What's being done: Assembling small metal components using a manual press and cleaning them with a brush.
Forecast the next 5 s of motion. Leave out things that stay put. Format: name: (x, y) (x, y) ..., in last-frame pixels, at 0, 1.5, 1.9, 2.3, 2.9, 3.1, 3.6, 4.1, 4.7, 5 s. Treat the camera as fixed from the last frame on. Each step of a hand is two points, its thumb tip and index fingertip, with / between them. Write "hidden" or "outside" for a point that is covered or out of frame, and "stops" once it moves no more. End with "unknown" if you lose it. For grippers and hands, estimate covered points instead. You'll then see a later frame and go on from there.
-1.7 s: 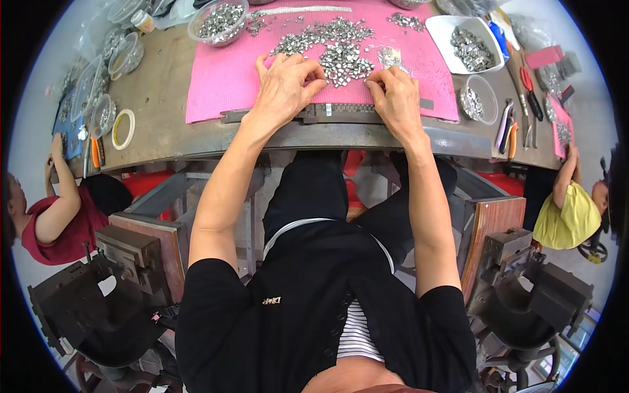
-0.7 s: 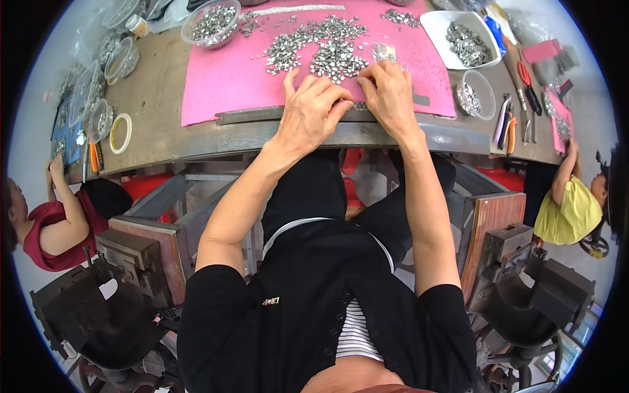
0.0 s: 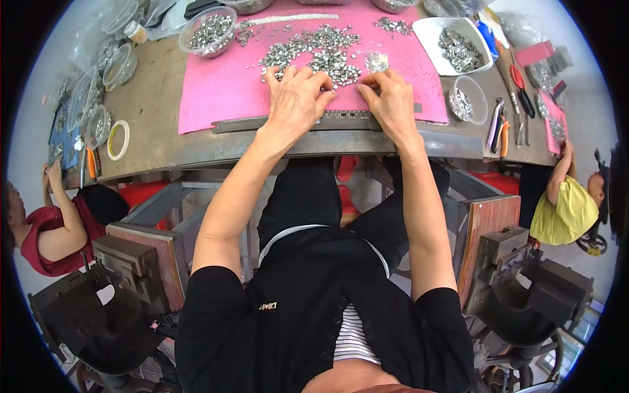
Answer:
dark metal assembly jig: (340, 120) (340, 120) (340, 120) (348, 122) (373, 121) (371, 122) (342, 117) stops
left hand: (331, 93)/(327, 87) (353, 115)/(353, 107) (328, 112)/(326, 103) (230, 132)/(224, 117) (347, 129)/(350, 107) (344, 132)/(349, 112) (355, 106)/(357, 92) (354, 37)/(351, 35) (352, 33)/(348, 29) (357, 51)/(356, 46)
right hand: (363, 87)/(364, 83) (367, 112)/(370, 109) (358, 111)/(362, 108) (373, 106)/(372, 101) (390, 123)/(393, 112) (389, 127)/(386, 129) (398, 42)/(399, 42) (391, 46)/(392, 47) (369, 123)/(371, 116) (372, 122)/(374, 115)

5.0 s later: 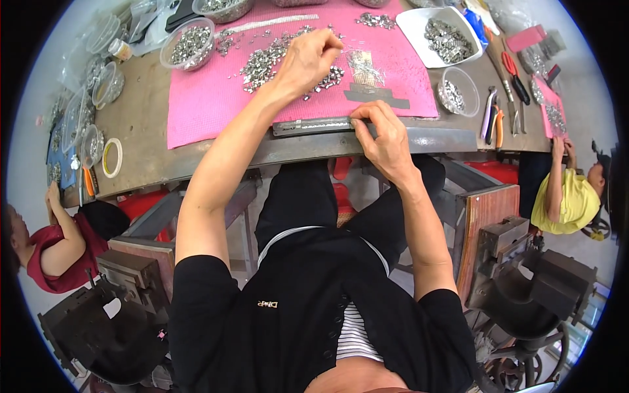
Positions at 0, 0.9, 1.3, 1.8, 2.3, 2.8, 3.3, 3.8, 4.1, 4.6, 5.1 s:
left hand: (339, 51)/(337, 45) (333, 105)/(331, 102) (339, 116)/(338, 110) (342, 122)/(341, 117) (337, 89)/(339, 81) (338, 42)/(335, 37) (338, 42)/(336, 38) (336, 37)/(333, 33) (334, 91)/(337, 89) (335, 103)/(337, 99) (322, 109)/(324, 106)
right hand: (358, 123)/(359, 116) (339, 40)/(342, 36) (343, 40)/(347, 39) (347, 94)/(350, 91) (354, 100)/(358, 96) (352, 120)/(353, 118) (346, 124)/(347, 119) (380, 95)/(377, 91) (368, 83)/(373, 82) (363, 83)/(368, 82) (353, 122)/(356, 119)

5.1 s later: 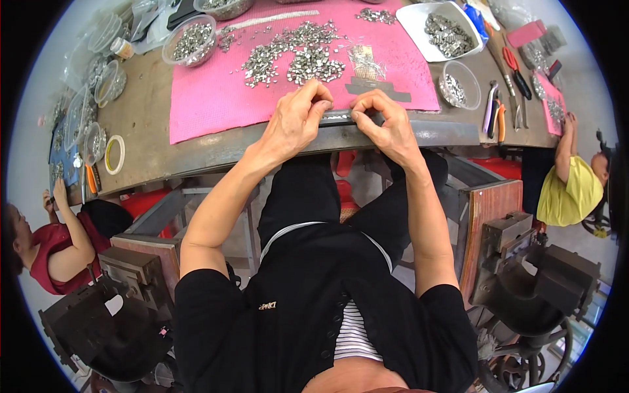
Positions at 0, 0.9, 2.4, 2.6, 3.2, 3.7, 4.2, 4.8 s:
left hand: (325, 102)/(326, 99) (335, 112)/(334, 107) (348, 67)/(345, 61) (346, 68)/(345, 63) (337, 112)/(333, 107) (336, 115)/(332, 110) (337, 114)/(331, 109) (338, 121)/(337, 115)
right hand: (355, 115)/(359, 112) (356, 118)/(358, 112) (371, 79)/(374, 77) (361, 74)/(368, 75) (360, 77)/(366, 77) (361, 81)/(359, 75) (360, 81)/(363, 78) (353, 112)/(356, 108)

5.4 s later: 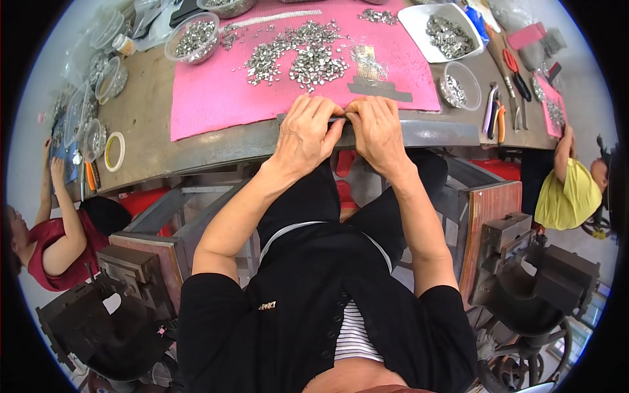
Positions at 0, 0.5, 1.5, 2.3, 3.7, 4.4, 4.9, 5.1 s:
left hand: (336, 122)/(336, 112) (325, 117)/(324, 101) (258, 48)/(259, 45) (256, 53)/(257, 47) (266, 63)/(262, 47) (253, 55)/(252, 55) (274, 106)/(271, 103) (273, 106)/(270, 102)
right hand: (351, 115)/(354, 109) (350, 119)/(348, 112) (284, 49)/(285, 48) (302, 90)/(305, 85) (286, 58)/(278, 48) (272, 53)/(273, 48) stops

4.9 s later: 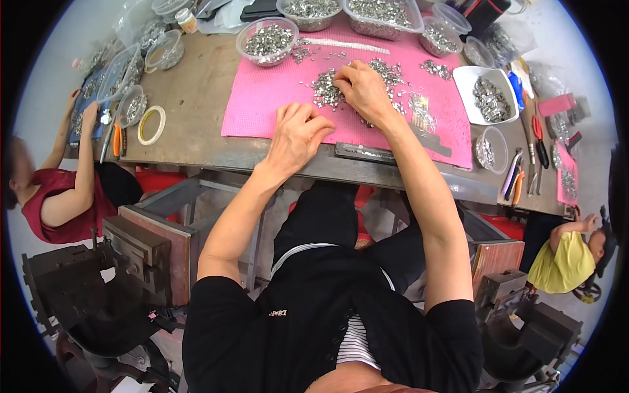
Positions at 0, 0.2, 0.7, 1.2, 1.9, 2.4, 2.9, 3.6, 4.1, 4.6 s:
left hand: (329, 130)/(328, 127) (328, 130)/(327, 126) (330, 130)/(329, 126) (364, 151)/(363, 147) (325, 115)/(329, 100) (310, 91)/(311, 83) (303, 84)/(306, 76) (315, 81)/(314, 73) (315, 78)/(310, 74) (309, 82)/(307, 81)
right hand: (337, 80)/(338, 76) (338, 78)/(340, 74) (338, 76)/(341, 74) (379, 111)/(378, 103) (380, 153)/(380, 144) (378, 161)/(373, 152) (342, 85)/(348, 85) (368, 109)/(371, 110) (383, 154)/(387, 150) (384, 156)/(385, 153)

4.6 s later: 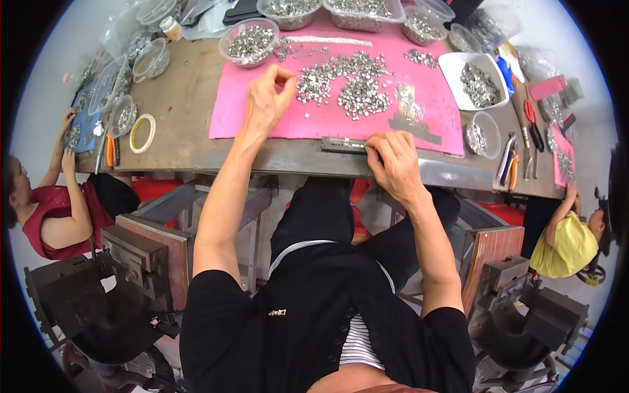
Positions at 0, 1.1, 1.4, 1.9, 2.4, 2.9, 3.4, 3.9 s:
left hand: (293, 79)/(291, 78) (324, 125)/(325, 120) (324, 120)/(323, 117) (338, 121)/(337, 118) (363, 143)/(364, 139) (364, 145)/(365, 138) (333, 120)/(334, 113) (295, 98)/(299, 94)
right hand: (373, 148)/(373, 144) (338, 71)/(339, 68) (375, 102)/(379, 100) (396, 128)/(398, 123) (399, 125)/(401, 121) (379, 144)/(381, 140) (377, 146)/(380, 141) (388, 146)/(386, 138)

